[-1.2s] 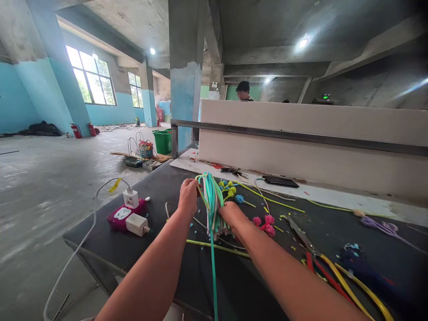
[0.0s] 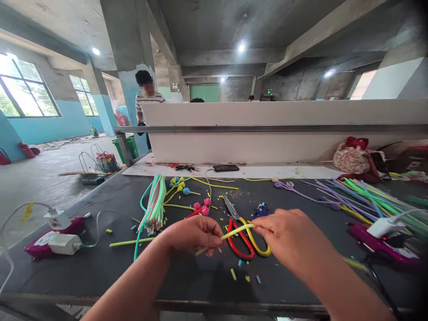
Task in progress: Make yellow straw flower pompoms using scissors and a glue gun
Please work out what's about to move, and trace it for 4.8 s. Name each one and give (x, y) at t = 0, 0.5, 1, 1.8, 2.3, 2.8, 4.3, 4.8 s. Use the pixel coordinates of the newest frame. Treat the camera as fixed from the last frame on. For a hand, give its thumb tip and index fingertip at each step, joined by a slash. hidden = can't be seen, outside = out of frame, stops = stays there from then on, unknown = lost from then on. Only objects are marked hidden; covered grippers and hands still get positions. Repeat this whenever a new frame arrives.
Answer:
yellow pipe cleaner: (235, 231) (222, 231) (230, 233) (224, 216) (221, 215) (223, 213) (234, 233) (228, 241)
left hand: (227, 243)/(223, 245) (220, 229)/(219, 234) (224, 237)/(223, 243) (221, 213)/(222, 215) (220, 206)/(224, 212) (226, 209)/(226, 218) (234, 226)/(234, 240) (234, 229)/(230, 235)
right hand: (259, 226)/(251, 231) (233, 234)/(231, 241) (237, 230)/(234, 235) (228, 223)/(225, 228) (224, 222)/(222, 230) (226, 222)/(222, 231) (240, 233)/(242, 246) (235, 244)/(241, 261)

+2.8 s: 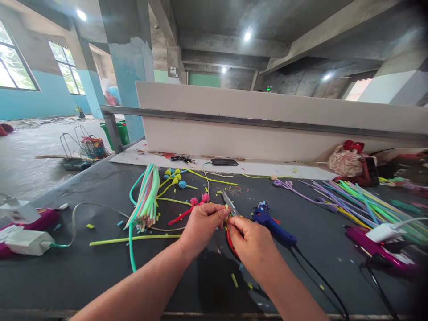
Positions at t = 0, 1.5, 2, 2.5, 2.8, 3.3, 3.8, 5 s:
yellow pipe cleaner: (227, 212) (240, 237) (233, 247) (245, 245) (246, 243) (244, 236) (232, 217) (236, 241)
left hand: (232, 209)/(231, 219) (241, 230)/(241, 246) (244, 235)/(236, 240) (246, 243)/(243, 251) (250, 255)/(245, 251) (249, 247)/(245, 247) (233, 220)/(229, 225) (238, 230)/(235, 243)
right hand: (230, 223)/(224, 232) (249, 239)/(250, 253) (242, 250)/(248, 271) (247, 243)/(251, 257) (248, 239)/(250, 247) (249, 231)/(247, 238) (236, 224)/(232, 228) (241, 237)/(234, 235)

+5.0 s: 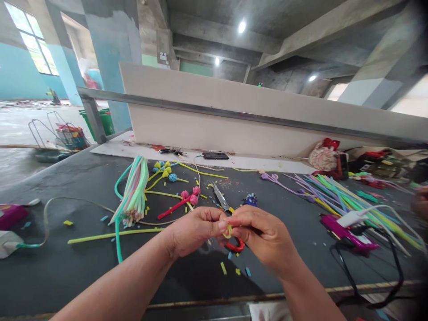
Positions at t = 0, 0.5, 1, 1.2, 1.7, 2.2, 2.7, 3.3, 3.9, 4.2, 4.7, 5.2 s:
yellow pipe cleaner: (228, 231) (227, 222) (231, 220) (231, 221) (225, 223) (230, 222) (225, 217) (227, 219) (208, 217) (226, 226) (230, 224) (227, 213)
left hand: (230, 221)/(227, 233) (230, 213)/(224, 223) (232, 219)/(231, 224) (233, 217)/(230, 226) (232, 217)/(226, 227) (231, 219)/(229, 230) (224, 210)/(222, 214) (226, 219)/(222, 223) (208, 193)/(203, 199) (218, 200)/(217, 207) (230, 223)/(228, 233) (227, 212)/(227, 223)
right hand: (233, 227)/(226, 225) (233, 219)/(232, 224) (234, 219)/(233, 222) (235, 219)/(235, 223) (232, 223)/(234, 231) (234, 223)/(228, 219) (233, 220)/(225, 218) (231, 214)/(230, 218) (215, 232)/(215, 226) (222, 210)/(219, 221) (230, 220)/(234, 234) (226, 216)/(223, 226)

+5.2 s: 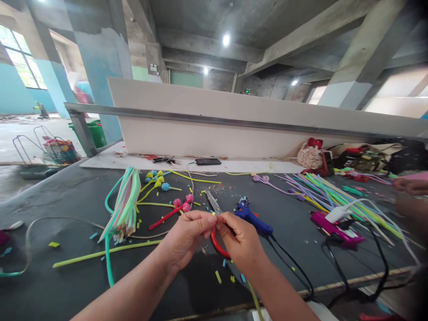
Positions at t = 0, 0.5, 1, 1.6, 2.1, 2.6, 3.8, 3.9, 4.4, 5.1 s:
yellow pipe cleaner: (216, 219) (213, 214) (213, 213) (213, 224) (221, 242) (221, 239) (217, 227) (217, 229) (217, 232) (217, 236)
left hand: (215, 219)/(215, 230) (210, 211)/(214, 210) (214, 218)/(221, 219) (212, 221)/(217, 233) (215, 246)/(211, 256) (223, 246)/(217, 255) (212, 232)/(213, 241) (213, 233)/(214, 243) (219, 237)/(215, 246) (224, 242)/(219, 247)
right hand: (216, 222)/(213, 233) (213, 222)/(209, 232) (213, 221)/(211, 230) (212, 236)/(215, 242) (225, 238)/(226, 245) (225, 236)/(228, 243) (221, 230)/(219, 239) (221, 231)/(219, 237) (216, 233)/(219, 238) (216, 234)/(223, 244)

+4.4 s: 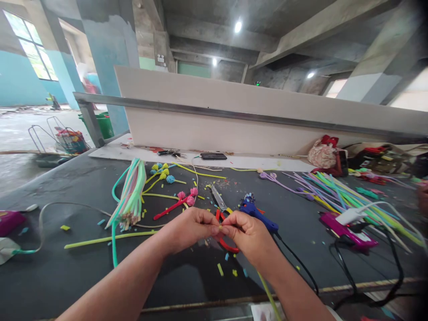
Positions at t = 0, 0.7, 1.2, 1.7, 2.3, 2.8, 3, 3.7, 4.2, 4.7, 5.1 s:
yellow pipe cleaner: (221, 226) (222, 231) (218, 228) (219, 228) (215, 221) (216, 219) (219, 218) (220, 219) (224, 223) stops
left hand: (224, 231)/(219, 240) (229, 236)/(223, 241) (223, 218)/(217, 221) (224, 226)/(218, 232) (221, 215)/(214, 221) (217, 220)/(218, 214) (217, 219)/(219, 216) (214, 224)/(214, 234) (218, 229)/(221, 235) (215, 226)/(215, 236) (217, 221)/(215, 231)
right hand: (220, 228)/(223, 232) (221, 228)/(227, 238) (222, 228)/(226, 236) (220, 228)/(223, 236) (216, 221)/(217, 227) (217, 222)/(219, 237) (220, 220)/(222, 235) (220, 218)/(225, 232) (221, 224)/(229, 234) (220, 225)/(226, 232) (225, 224)/(229, 231)

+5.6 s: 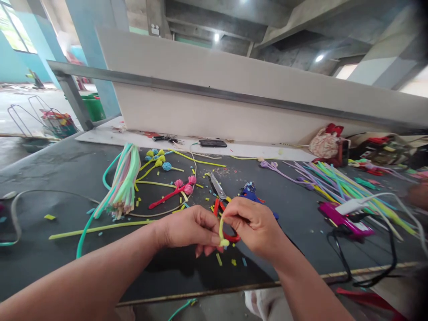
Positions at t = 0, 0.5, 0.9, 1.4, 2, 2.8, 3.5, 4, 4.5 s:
yellow pipe cleaner: (223, 239) (211, 206) (215, 230) (218, 213) (215, 207) (214, 226) (205, 194) (210, 196) (213, 200)
left hand: (222, 242)/(219, 249) (205, 205)/(203, 213) (207, 232)/(207, 238) (217, 215)/(212, 221) (210, 210)/(209, 217) (213, 231)/(206, 236) (206, 197)/(199, 205) (206, 201)/(204, 209) (206, 210)/(204, 223)
right hand: (226, 216)/(226, 226) (215, 219)/(212, 226) (219, 224)/(219, 232) (220, 210)/(219, 217) (217, 213)/(213, 216) (211, 223)/(214, 213) (231, 212)/(225, 220) (215, 215)/(218, 241) (212, 208)/(211, 224)

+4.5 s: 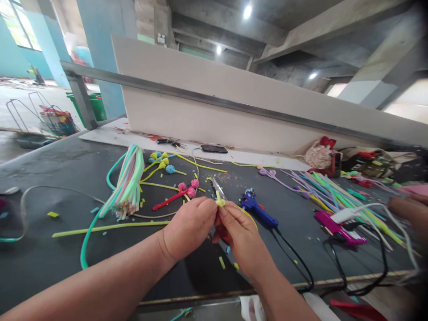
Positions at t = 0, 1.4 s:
yellow pipe cleaner: (220, 202) (239, 256)
left hand: (213, 213)/(211, 225) (235, 262)/(232, 272)
right hand: (220, 210)/(218, 226) (226, 199)/(229, 209)

